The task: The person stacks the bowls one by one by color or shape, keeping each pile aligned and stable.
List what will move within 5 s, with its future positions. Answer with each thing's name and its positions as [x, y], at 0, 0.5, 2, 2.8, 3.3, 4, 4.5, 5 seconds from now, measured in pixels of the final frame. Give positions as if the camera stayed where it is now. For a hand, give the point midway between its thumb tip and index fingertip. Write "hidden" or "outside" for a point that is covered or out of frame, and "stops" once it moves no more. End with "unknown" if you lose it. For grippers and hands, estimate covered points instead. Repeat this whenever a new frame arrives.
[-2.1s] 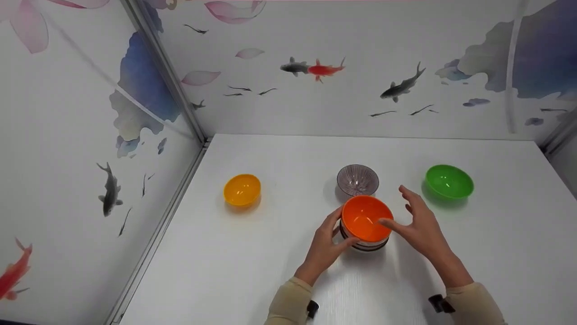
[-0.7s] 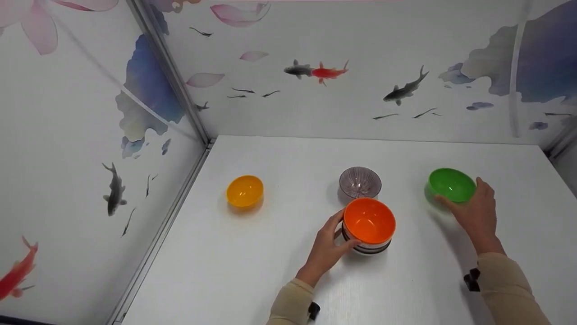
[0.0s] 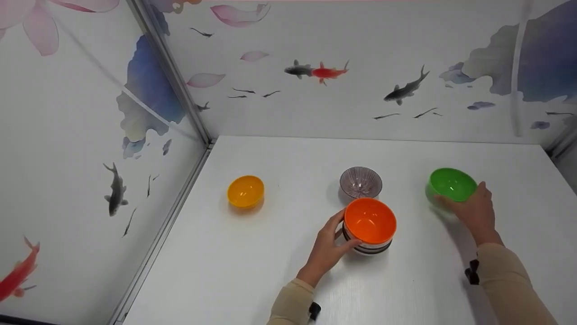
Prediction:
green bowl: [453, 185] [453, 186] [444, 189] [430, 190] [418, 189] [406, 191] [393, 199] [383, 207]
right hand: [463, 189] [457, 191] [447, 194] [437, 195] [427, 195] [417, 196] [403, 203] [394, 212]

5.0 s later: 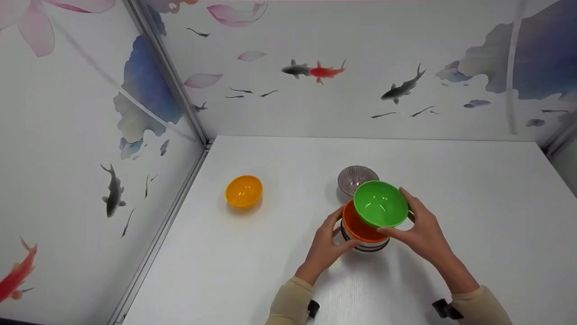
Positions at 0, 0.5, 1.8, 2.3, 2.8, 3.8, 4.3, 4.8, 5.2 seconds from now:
green bowl: [380, 205] [377, 210] [370, 216] stops
right hand: [392, 210] [388, 214] [382, 220] [381, 220] [381, 220] [391, 192] [390, 181] [385, 182] [378, 184]

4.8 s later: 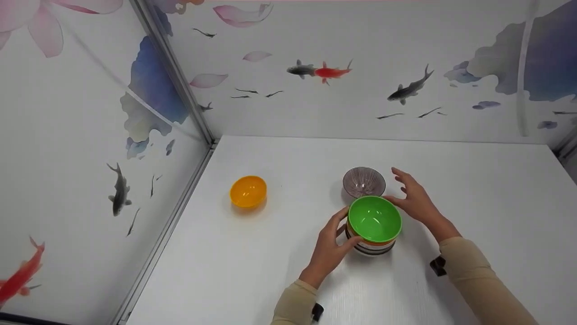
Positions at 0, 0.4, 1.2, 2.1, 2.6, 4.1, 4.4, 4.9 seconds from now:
purple striped bowl: [364, 183] [364, 183] [364, 183] [364, 183] [364, 183] [375, 175] [380, 173] [386, 171]
right hand: [391, 185] [383, 186] [376, 184] [375, 183] [378, 185] [385, 178] [389, 176] [396, 173]

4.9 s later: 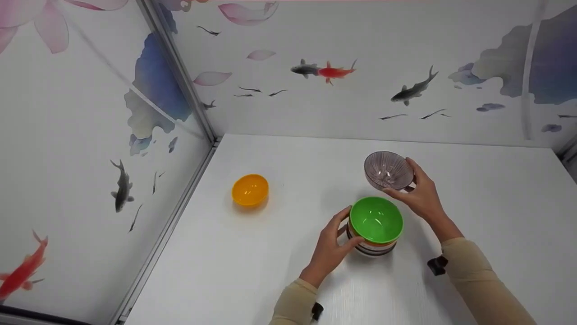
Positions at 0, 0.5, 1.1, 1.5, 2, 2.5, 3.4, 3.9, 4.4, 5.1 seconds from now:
purple striped bowl: [389, 172] [391, 172] [390, 186] [383, 199] [381, 204] [380, 206] [379, 215] stops
left hand: [362, 221] [358, 214] [359, 210] [361, 208] [362, 208] [362, 211] [361, 217] [360, 218] [360, 218] [355, 217]
right hand: [398, 174] [402, 175] [401, 191] [394, 202] [391, 207] [391, 210] [390, 218] stops

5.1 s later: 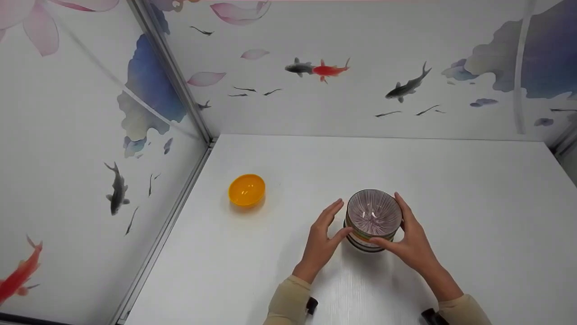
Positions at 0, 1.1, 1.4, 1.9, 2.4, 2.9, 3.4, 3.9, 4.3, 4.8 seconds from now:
left hand: [351, 214] [316, 208] [302, 204] [276, 194] [256, 187] [246, 191] [248, 193] stops

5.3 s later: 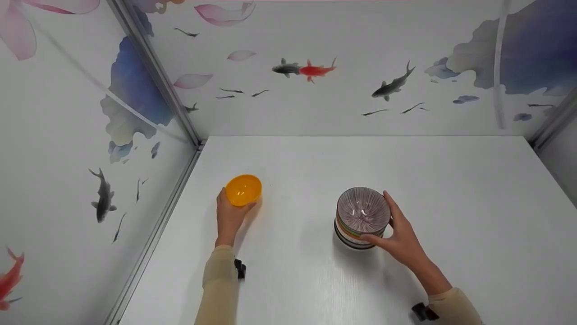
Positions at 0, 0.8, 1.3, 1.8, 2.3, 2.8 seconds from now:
yellow bowl: [243, 190] [265, 181] [294, 179] [333, 188] [360, 200] [365, 209]
left hand: [246, 195] [267, 185] [294, 183] [329, 193] [355, 202] [359, 208]

